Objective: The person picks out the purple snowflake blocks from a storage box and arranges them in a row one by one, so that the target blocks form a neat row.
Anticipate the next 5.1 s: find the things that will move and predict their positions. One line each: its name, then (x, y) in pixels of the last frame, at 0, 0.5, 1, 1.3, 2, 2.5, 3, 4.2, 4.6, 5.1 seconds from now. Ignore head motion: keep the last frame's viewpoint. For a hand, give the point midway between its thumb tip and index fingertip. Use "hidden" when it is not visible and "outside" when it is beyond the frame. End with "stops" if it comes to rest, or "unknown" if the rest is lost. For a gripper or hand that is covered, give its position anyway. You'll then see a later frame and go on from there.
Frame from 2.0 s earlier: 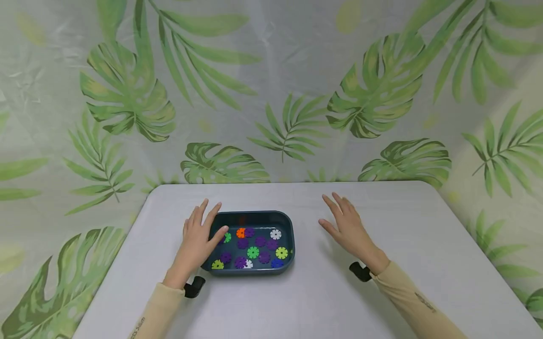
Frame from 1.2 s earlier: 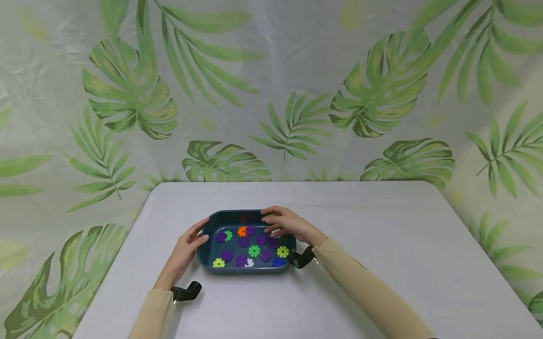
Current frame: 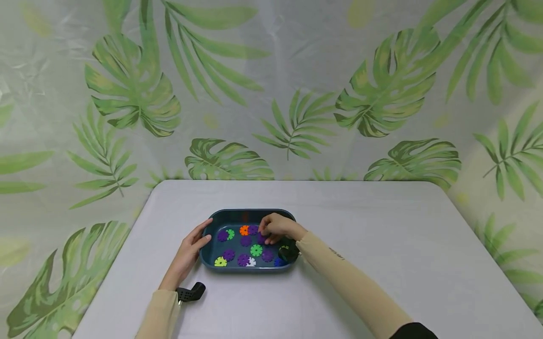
purple snowflake block: (263, 239) (277, 222) (315, 237) (314, 242) stops
purple snowflake block: (267, 255) (267, 255) (267, 255) (267, 255) (267, 255) (267, 255) (267, 256) (329, 241) stops
right hand: (264, 232) (281, 216) (320, 230) (320, 236) (277, 225) (265, 242) (267, 249) (334, 234) (335, 234) (296, 216)

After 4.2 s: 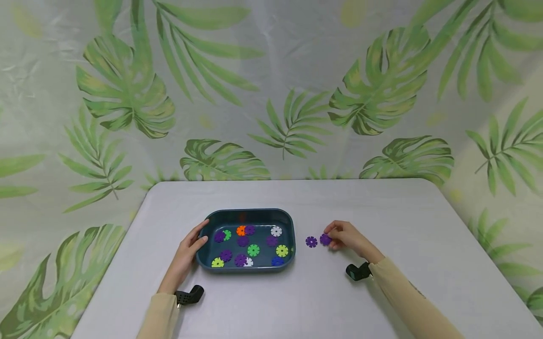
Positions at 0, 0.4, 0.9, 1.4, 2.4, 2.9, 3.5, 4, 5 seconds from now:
purple snowflake block: (240, 260) (240, 260) (240, 260) (240, 260) (240, 259) (253, 236) (333, 229) (343, 242) (342, 243)
right hand: (330, 232) (331, 232) (293, 215) (248, 240) (242, 253) (259, 230) (336, 223) (346, 235) (278, 217)

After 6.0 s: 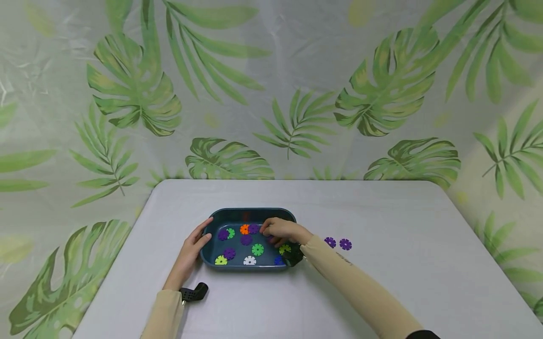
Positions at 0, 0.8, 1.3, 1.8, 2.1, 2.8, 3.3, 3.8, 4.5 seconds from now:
purple snowflake block: (273, 239) (266, 241) (266, 232) (319, 228) (354, 241) (362, 245) stops
right hand: (266, 232) (266, 235) (269, 227) (322, 223) (358, 235) (341, 218) (268, 213) (254, 223) (259, 227)

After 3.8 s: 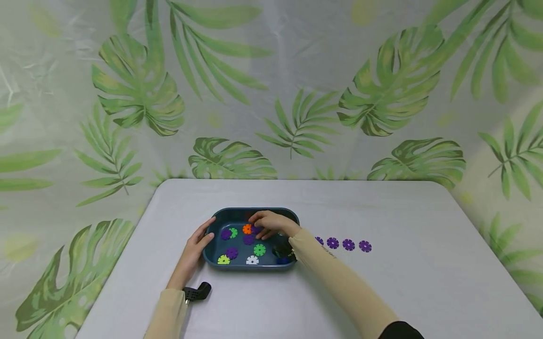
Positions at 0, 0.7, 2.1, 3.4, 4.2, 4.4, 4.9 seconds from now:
purple snowflake block: (255, 229) (263, 233) (300, 216) (380, 245) stops
right hand: (257, 223) (262, 227) (303, 210) (381, 236) (268, 213) (255, 222) (250, 235)

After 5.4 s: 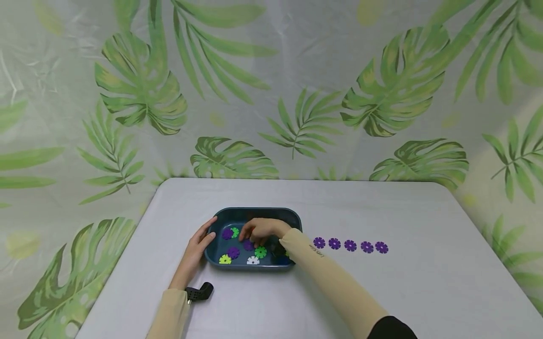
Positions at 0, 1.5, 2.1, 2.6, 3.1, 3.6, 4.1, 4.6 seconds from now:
purple snowflake block: (249, 244) (315, 219) (397, 246) stops
right hand: (250, 239) (317, 215) (399, 241) (391, 233) (308, 215) (247, 235) (235, 244) (235, 248)

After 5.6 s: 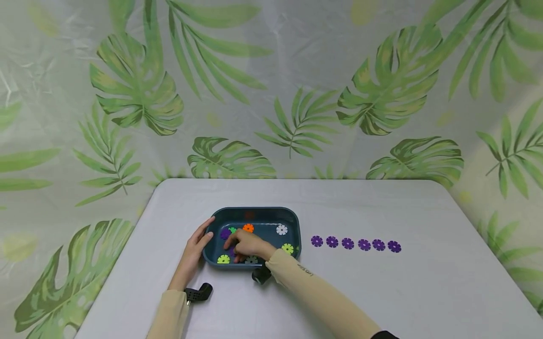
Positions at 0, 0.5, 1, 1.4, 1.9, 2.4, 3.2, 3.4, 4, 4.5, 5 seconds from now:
purple snowflake block: (232, 251) (235, 250) (248, 242) (297, 225) (391, 233) (413, 248) stops
right hand: (235, 249) (237, 249) (250, 235) (301, 218) (393, 228) (415, 240) (277, 208) (253, 213) (231, 223) (228, 229) (228, 233)

